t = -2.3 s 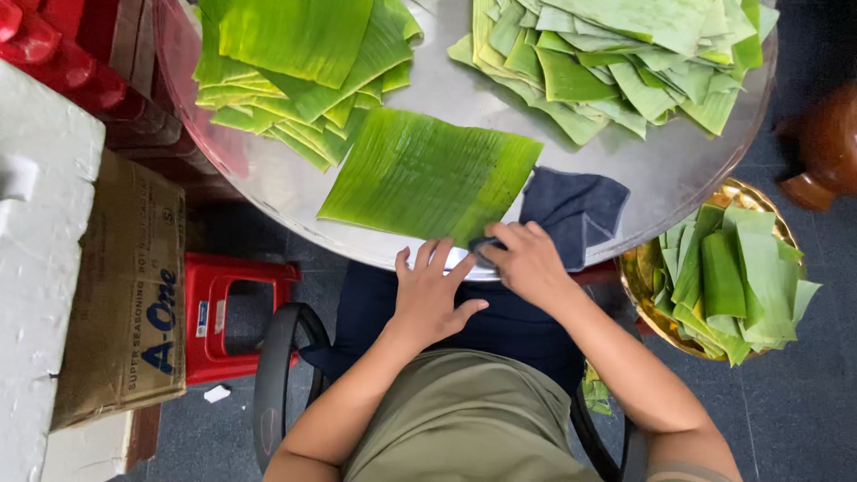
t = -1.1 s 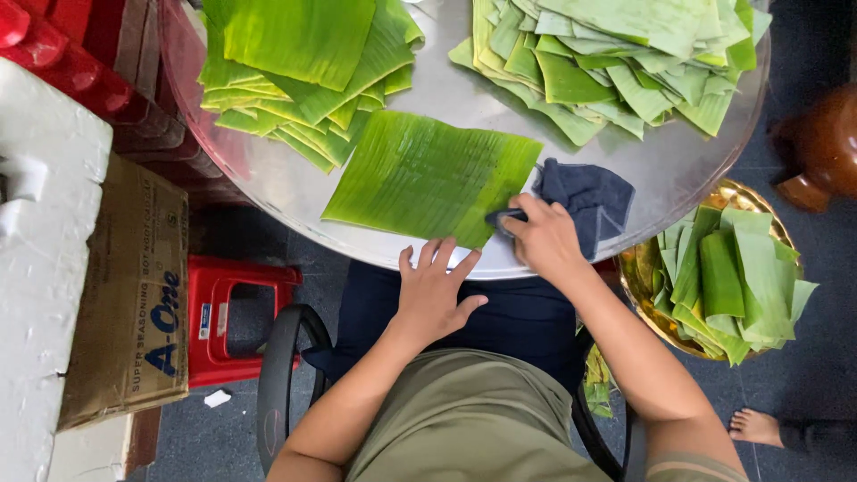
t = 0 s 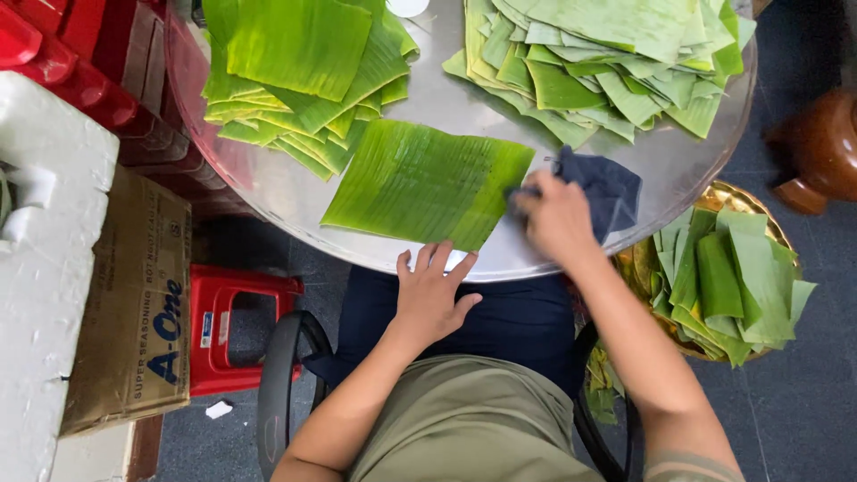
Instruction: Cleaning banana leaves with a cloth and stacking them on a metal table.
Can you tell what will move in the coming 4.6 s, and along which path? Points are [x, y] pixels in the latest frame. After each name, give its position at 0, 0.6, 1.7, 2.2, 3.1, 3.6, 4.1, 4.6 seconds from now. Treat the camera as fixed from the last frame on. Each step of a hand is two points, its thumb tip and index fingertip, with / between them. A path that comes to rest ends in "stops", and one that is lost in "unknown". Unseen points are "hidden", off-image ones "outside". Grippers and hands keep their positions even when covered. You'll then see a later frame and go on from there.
dark blue cloth: [589, 195] [588, 195] [567, 212] [567, 208] [569, 212] [571, 214] [561, 207] [560, 207]
left hand: [477, 299]/[473, 256] [475, 287]/[474, 256] [474, 287]/[473, 256] [474, 291]/[471, 258] [469, 287]/[473, 257] [479, 291]/[475, 259] [472, 304]/[468, 276] [468, 305]/[467, 275]
right hand: [526, 205]/[517, 206] [541, 205]/[531, 205] [499, 251]/[496, 252] [513, 243]/[506, 242] [517, 239]/[508, 237] [503, 243]/[505, 239] [489, 234]/[475, 223] [485, 190]/[484, 186]

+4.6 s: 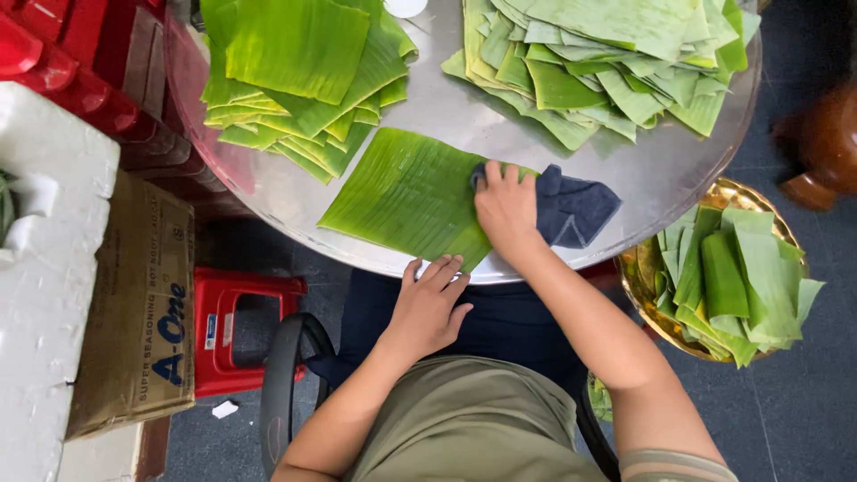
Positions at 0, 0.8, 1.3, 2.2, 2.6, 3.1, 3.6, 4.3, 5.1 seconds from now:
rectangular green banana leaf piece: [422, 199] [424, 193] [428, 195] [429, 195] [429, 195] [429, 195] [440, 211] [429, 216] [427, 217]
dark blue cloth: [562, 206] [587, 209] [587, 207] [591, 209] [591, 210] [591, 211] [594, 208] [607, 181] [561, 200]
left hand: [470, 306]/[469, 277] [484, 209]/[491, 188] [484, 215]/[482, 206] [508, 308]/[515, 298] [490, 262]/[471, 216] [548, 327]/[550, 274] [540, 226]/[516, 181] [446, 228]/[418, 185] [467, 219]/[456, 160]
right hand: [486, 191]/[485, 186] [534, 199]/[530, 184] [536, 200]/[530, 188] [533, 188]/[537, 191] [531, 188]/[539, 192] [530, 189]/[538, 194] [539, 185]/[542, 192] [633, 163]/[637, 138] [462, 197]/[461, 186]

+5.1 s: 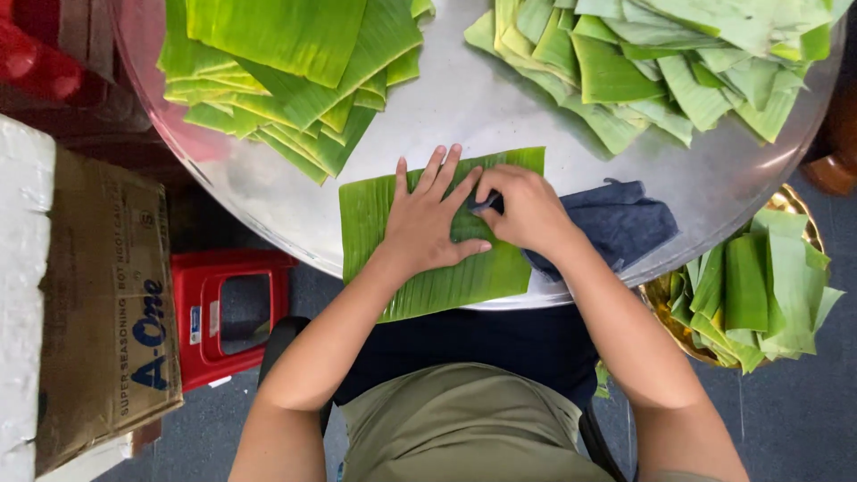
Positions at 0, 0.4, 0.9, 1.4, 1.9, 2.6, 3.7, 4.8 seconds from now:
left hand: [490, 245]/[480, 170] [494, 247]/[480, 170] [490, 249]/[479, 169] [494, 250]/[470, 162] stops
right hand: [483, 211]/[484, 201] [493, 204]/[492, 199] [482, 229]/[484, 221] [480, 205]/[488, 198] [473, 204]/[482, 198] [470, 186]/[486, 180] [472, 184]/[489, 180] [485, 204]/[501, 200]

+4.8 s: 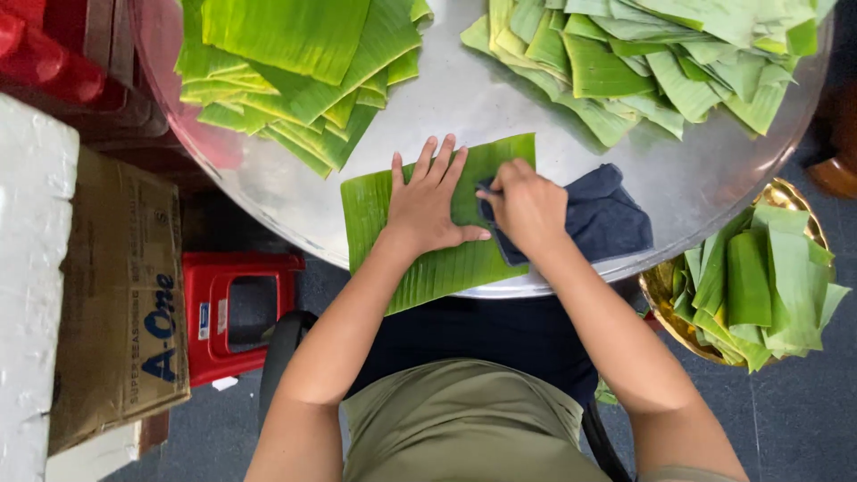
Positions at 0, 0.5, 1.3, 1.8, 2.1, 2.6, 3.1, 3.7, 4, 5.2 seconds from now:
rectangular green banana leaf piece: [441, 224] [437, 232] [434, 207] stops
dark blue cloth: [583, 217] [578, 214] [559, 209] [621, 194] [596, 201] [591, 201] [596, 202] [591, 206] [590, 194] [597, 203]
left hand: [490, 234]/[465, 151] [493, 247]/[475, 153] [482, 230]/[475, 139] [479, 244]/[480, 169] [478, 245]/[479, 169] [478, 245]/[480, 166] [478, 244]/[479, 167] [478, 243]/[474, 162] [476, 243]/[473, 154] [491, 219]/[485, 138]
right hand: [483, 196]/[498, 191] [479, 177]/[495, 169] [531, 144]/[543, 134] [504, 194]/[499, 184] [481, 204]/[476, 199] [486, 216]/[471, 211] [493, 193]/[474, 185] [486, 188]/[477, 171] [494, 146]/[485, 128] [503, 195]/[483, 170]

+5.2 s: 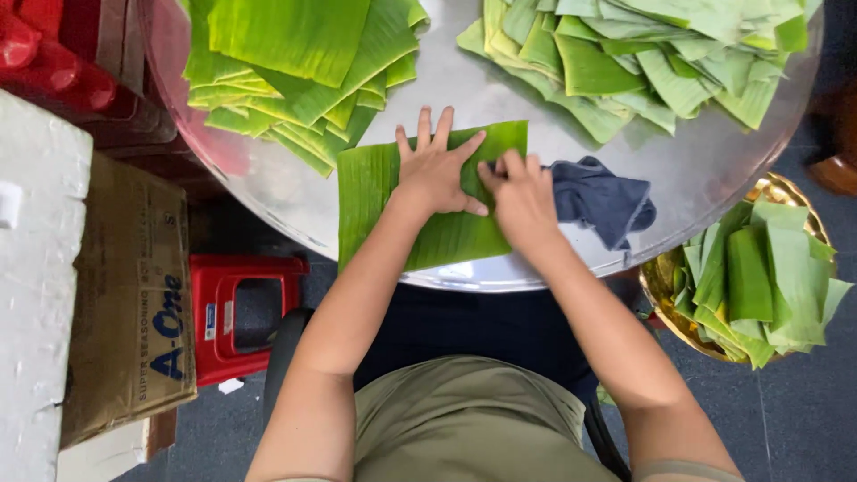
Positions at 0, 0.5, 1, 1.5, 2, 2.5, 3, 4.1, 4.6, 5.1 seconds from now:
left hand: [487, 215]/[480, 137] [485, 217]/[480, 137] [484, 220]/[479, 138] [484, 217]/[480, 138] [484, 223]/[488, 140] [482, 222]/[488, 138] [481, 223]/[488, 139] [480, 224]/[501, 151] [479, 230]/[503, 154] [476, 233]/[502, 154]
right hand: [499, 192]/[479, 168] [513, 188]/[481, 161] [512, 183]/[483, 163] [514, 168]/[492, 144] [520, 181]/[495, 159] [510, 174]/[487, 161] [499, 194]/[481, 182] [512, 215]/[486, 202] [514, 193]/[495, 177] [509, 207]/[485, 200]

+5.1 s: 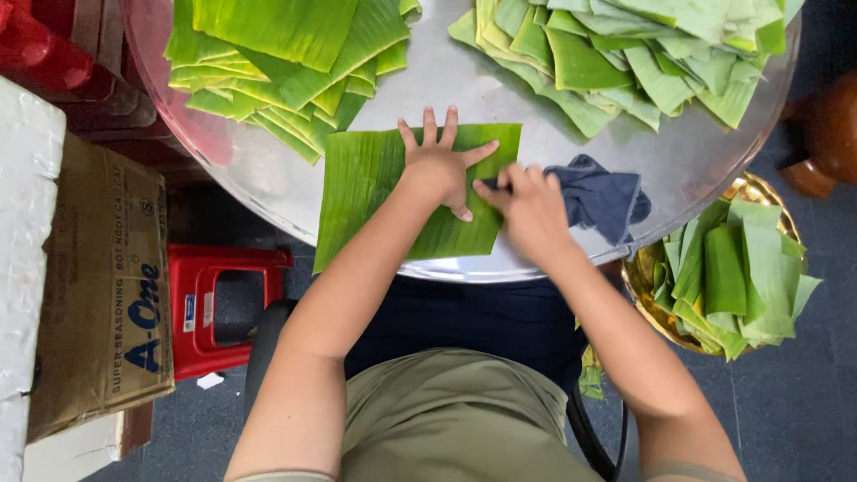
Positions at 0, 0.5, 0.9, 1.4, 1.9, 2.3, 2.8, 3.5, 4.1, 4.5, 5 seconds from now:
dark blue cloth: [589, 197] [592, 195] [597, 194] [595, 202] [593, 201] [595, 198] [598, 197] [538, 205] [540, 205] [544, 206] [544, 212]
left hand: [466, 223]/[494, 145] [466, 223]/[494, 145] [464, 223]/[494, 146] [465, 226]/[494, 149] [461, 225]/[492, 148] [461, 224]/[492, 146] [468, 223]/[494, 146] [440, 241]/[416, 172] [439, 241]/[416, 173] [437, 243]/[415, 174] [439, 252]/[416, 176]
right hand: [499, 198]/[476, 191] [505, 186]/[481, 174] [509, 189]/[488, 174] [503, 222]/[482, 205] [505, 224]/[483, 210] [501, 213]/[484, 200] [512, 196]/[488, 184] [458, 237]/[431, 225] [462, 234]/[428, 223] [467, 230]/[432, 224] [484, 228]/[467, 201]

